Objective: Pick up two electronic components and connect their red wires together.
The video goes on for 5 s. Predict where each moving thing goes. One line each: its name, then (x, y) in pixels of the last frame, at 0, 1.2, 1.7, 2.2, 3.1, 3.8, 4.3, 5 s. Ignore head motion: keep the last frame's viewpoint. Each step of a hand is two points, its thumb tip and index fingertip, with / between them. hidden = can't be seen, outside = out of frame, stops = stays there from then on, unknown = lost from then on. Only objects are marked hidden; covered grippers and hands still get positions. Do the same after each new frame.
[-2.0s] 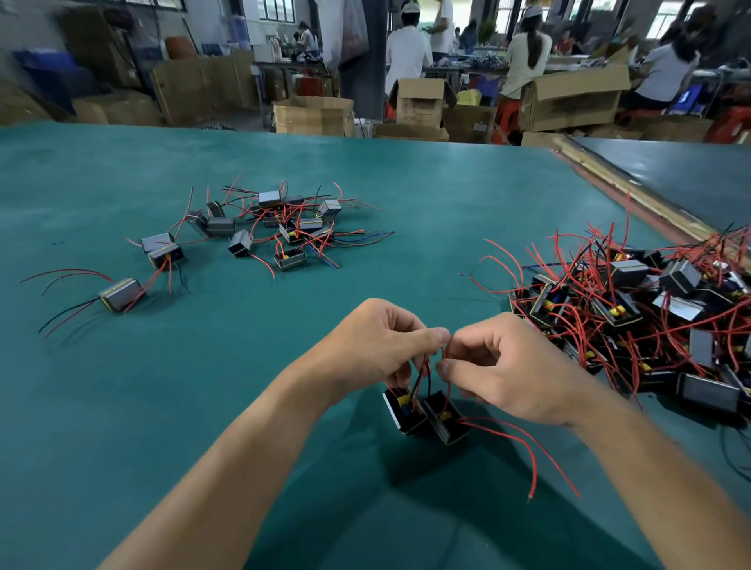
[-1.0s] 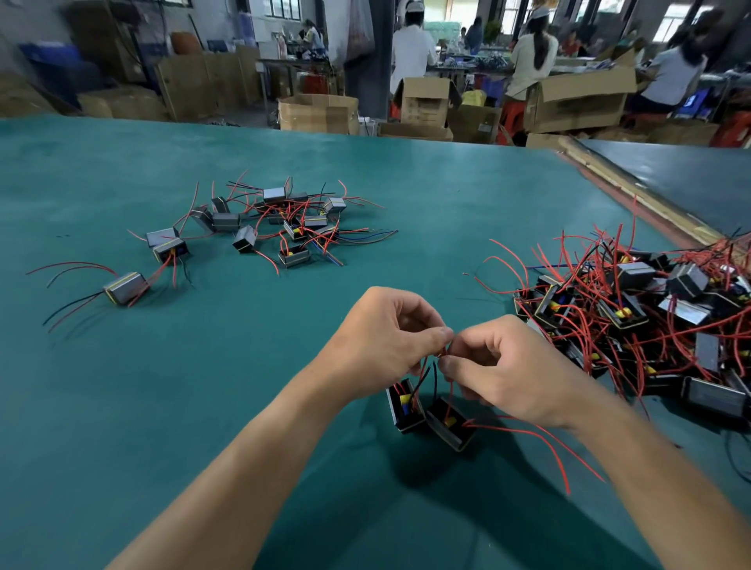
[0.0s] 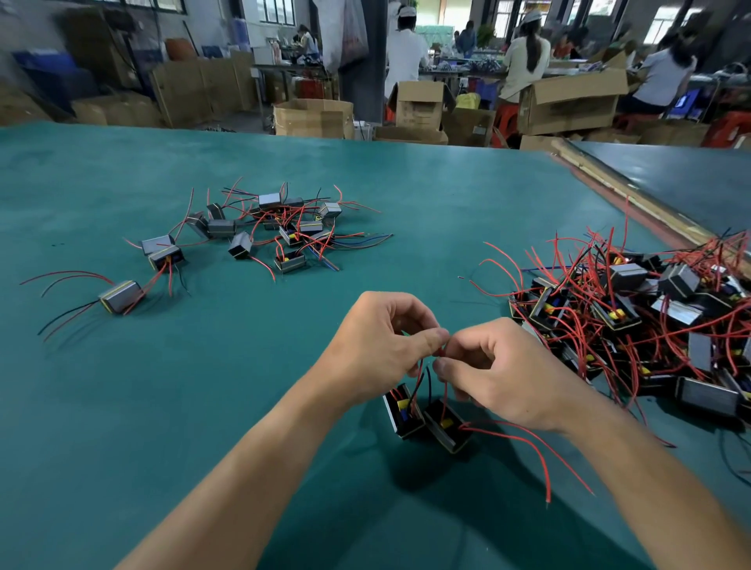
black electronic module with wires: (447, 427) (460, 435) (459, 434) stops
left hand: (441, 332)/(435, 340) (414, 310)/(410, 334) (431, 333)/(429, 330) (437, 326)/(438, 338) (446, 354)/(454, 359) (447, 359)/(450, 365) (451, 357)/(455, 363) (458, 354)/(464, 361)
right hand: (429, 363)/(456, 386) (440, 376)/(469, 399) (441, 362)/(447, 375) (437, 355)/(443, 358) (455, 337)/(447, 340) (453, 342)/(448, 341) (453, 342)/(456, 349) (455, 339)/(457, 353)

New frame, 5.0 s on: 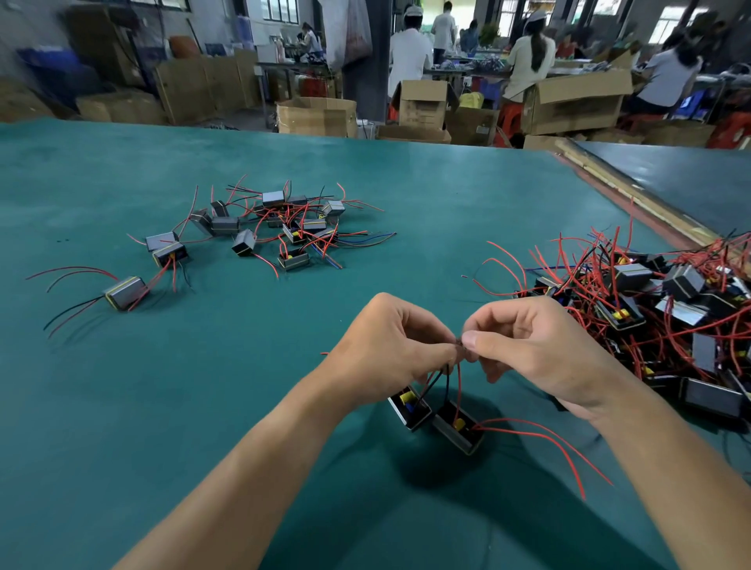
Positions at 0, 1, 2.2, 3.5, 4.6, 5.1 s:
black electronic module with wires: (411, 408) (411, 409) (416, 410) (409, 407) (394, 412) (401, 418)
left hand: (462, 353)/(468, 359) (459, 351)/(464, 361) (460, 349)/(464, 359) (465, 359)/(466, 368) (460, 351)/(453, 363) (456, 351)/(455, 361)
right hand: (459, 337)/(461, 351) (458, 338)/(471, 352) (463, 335)/(468, 351) (465, 349)/(474, 360) (456, 326)/(465, 348) (459, 339)/(465, 359)

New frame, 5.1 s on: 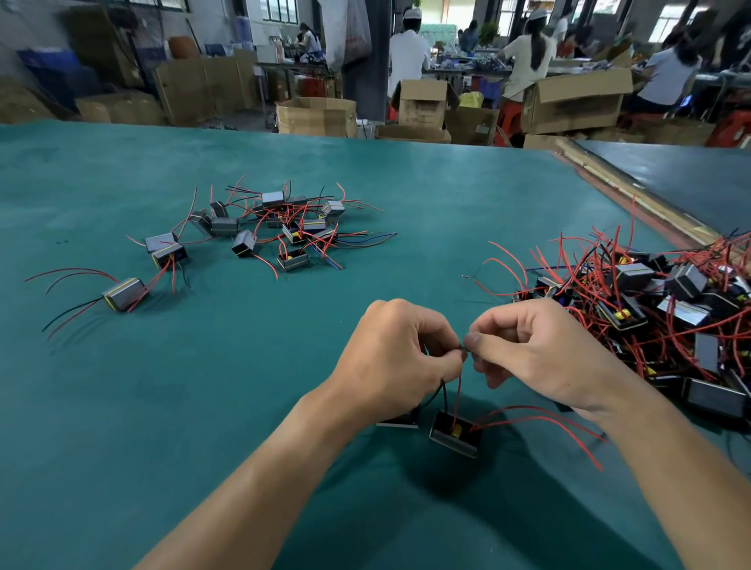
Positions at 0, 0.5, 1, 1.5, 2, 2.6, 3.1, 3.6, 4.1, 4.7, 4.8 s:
black electronic module with wires: (455, 435) (457, 436) (456, 431) (455, 430) (454, 429) (455, 431) (455, 437) (452, 429) (442, 419) (457, 401) (455, 400)
left hand: (457, 351)/(456, 361) (457, 355)/(454, 366) (453, 349)/(453, 357) (460, 344)/(458, 350) (451, 342)/(453, 348) (458, 346)/(463, 351) (466, 368)/(469, 364) (450, 341)/(446, 342) (450, 331)/(444, 333) (428, 313)/(423, 321) (420, 311)/(415, 320)
right hand: (459, 338)/(466, 359) (463, 345)/(458, 347) (461, 336)/(459, 341) (461, 336)/(456, 335) (459, 340)/(455, 348) (452, 349)/(451, 358) (451, 354)/(454, 366) (453, 354)/(453, 363) (438, 439)/(429, 392) (429, 379)/(450, 335) (430, 382)/(447, 351)

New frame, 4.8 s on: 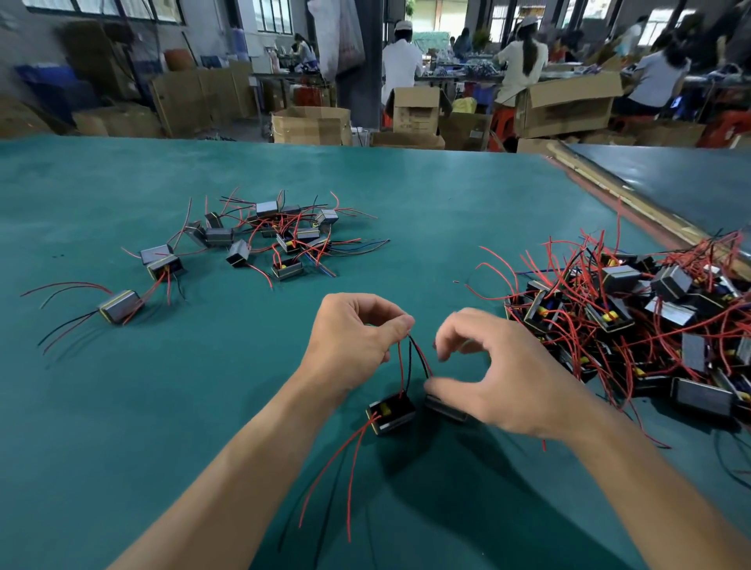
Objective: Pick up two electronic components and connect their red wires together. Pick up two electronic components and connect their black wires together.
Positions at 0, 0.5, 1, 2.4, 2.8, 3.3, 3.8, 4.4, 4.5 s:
black electronic module with wires: (391, 414) (387, 409) (559, 229) hidden hidden hidden hidden hidden hidden
black electronic module with wires: (446, 405) (431, 403) (604, 257) hidden hidden hidden hidden hidden hidden
black electronic module with wires: (287, 269) (287, 269) (287, 269) (287, 269) (330, 295) (390, 330) (410, 366) (400, 351) (395, 350)
black electronic module with wires: (307, 235) (307, 235) (307, 235) (307, 235) (307, 235) (397, 275) (421, 295) (410, 295) (410, 295)
black electronic module with wires: (286, 243) (286, 243) (286, 243) (286, 243) (286, 243) (375, 279) (402, 306) (368, 295) (361, 293)
left hand: (411, 317)/(406, 327) (406, 313)/(392, 308) (383, 303)/(379, 320) (345, 290)/(318, 269) (336, 274)/(321, 251) (382, 302)/(390, 315) (395, 322)/(387, 263) (415, 359)/(372, 300) (410, 355)/(352, 300)
right hand: (422, 387)/(438, 357) (392, 423)/(373, 364) (563, 247)/(569, 211) (389, 331)/(432, 361) (370, 354)/(413, 382) (410, 321)/(419, 336) (403, 341)/(403, 316) (429, 325)/(420, 322) (435, 309)/(429, 308)

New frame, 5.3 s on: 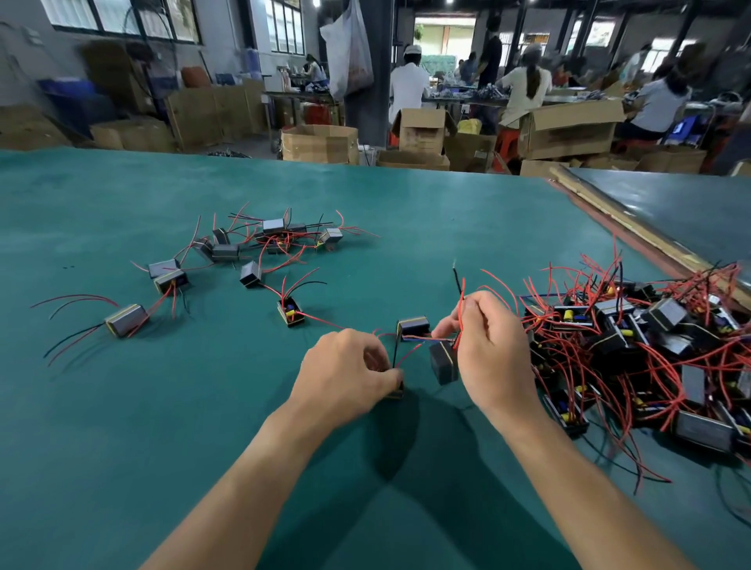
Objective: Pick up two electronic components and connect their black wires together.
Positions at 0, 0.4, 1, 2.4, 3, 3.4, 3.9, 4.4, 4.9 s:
black electronic module with wires: (394, 388) (388, 371) (377, 387) (371, 358) (379, 401) (377, 411) (379, 400) (370, 417) (362, 415)
black electronic module with wires: (444, 361) (451, 371) (452, 450) (434, 436) (432, 428) (473, 467) (449, 440) (462, 443) (449, 444)
black electronic module with wires: (413, 329) (415, 359) (411, 356) (396, 328) stops
left hand: (398, 370)/(384, 374) (384, 339)/(374, 358) (376, 355)/(370, 367) (375, 301)/(381, 332) (397, 347)/(406, 356) (391, 351)/(410, 300) (381, 345)/(383, 337) (399, 355)/(402, 368) (397, 360)/(395, 367)
right hand: (467, 296)/(457, 325) (463, 302)/(459, 324) (431, 340)/(425, 393) (416, 375)/(416, 336) (419, 367)/(418, 356) (422, 395)/(406, 407) (428, 376)/(415, 364) (446, 364)/(426, 370) (437, 375)/(432, 366)

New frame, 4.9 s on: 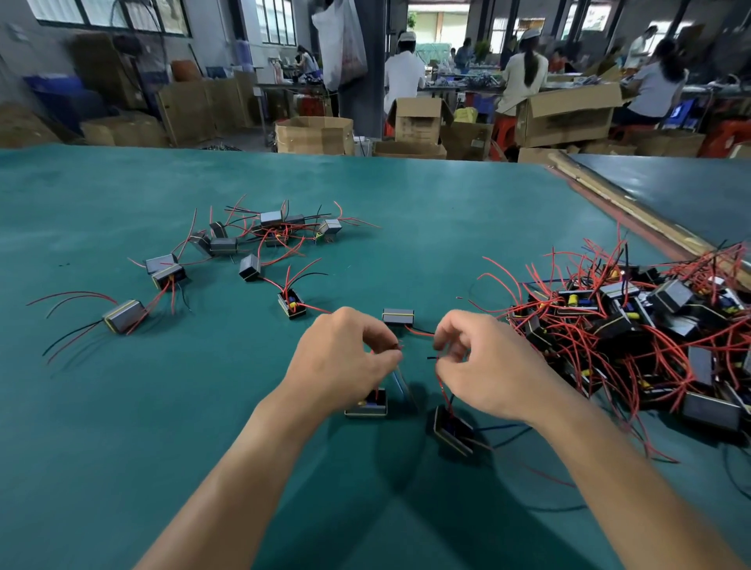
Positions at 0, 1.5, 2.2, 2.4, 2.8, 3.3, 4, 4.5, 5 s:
black electronic module with wires: (366, 404) (373, 408) (374, 410) (373, 408) (374, 407) (374, 406) (381, 386) (385, 390) (389, 392)
black electronic module with wires: (454, 431) (437, 405) (429, 403) stops
left hand: (399, 349)/(398, 356) (413, 374)/(418, 365) (404, 376)/(414, 370) (412, 371)/(412, 369) (423, 373)/(416, 363) (406, 359)/(395, 359) (398, 335)/(387, 340) (401, 334)/(391, 332) (401, 332)/(403, 346)
right hand: (440, 363)/(435, 354) (435, 342)/(434, 346) (418, 339)/(421, 343) (434, 343)/(414, 351) (421, 329)/(428, 357) (438, 342)/(426, 333) (422, 366)/(408, 352) (396, 360)/(405, 348) (419, 352)/(426, 362)

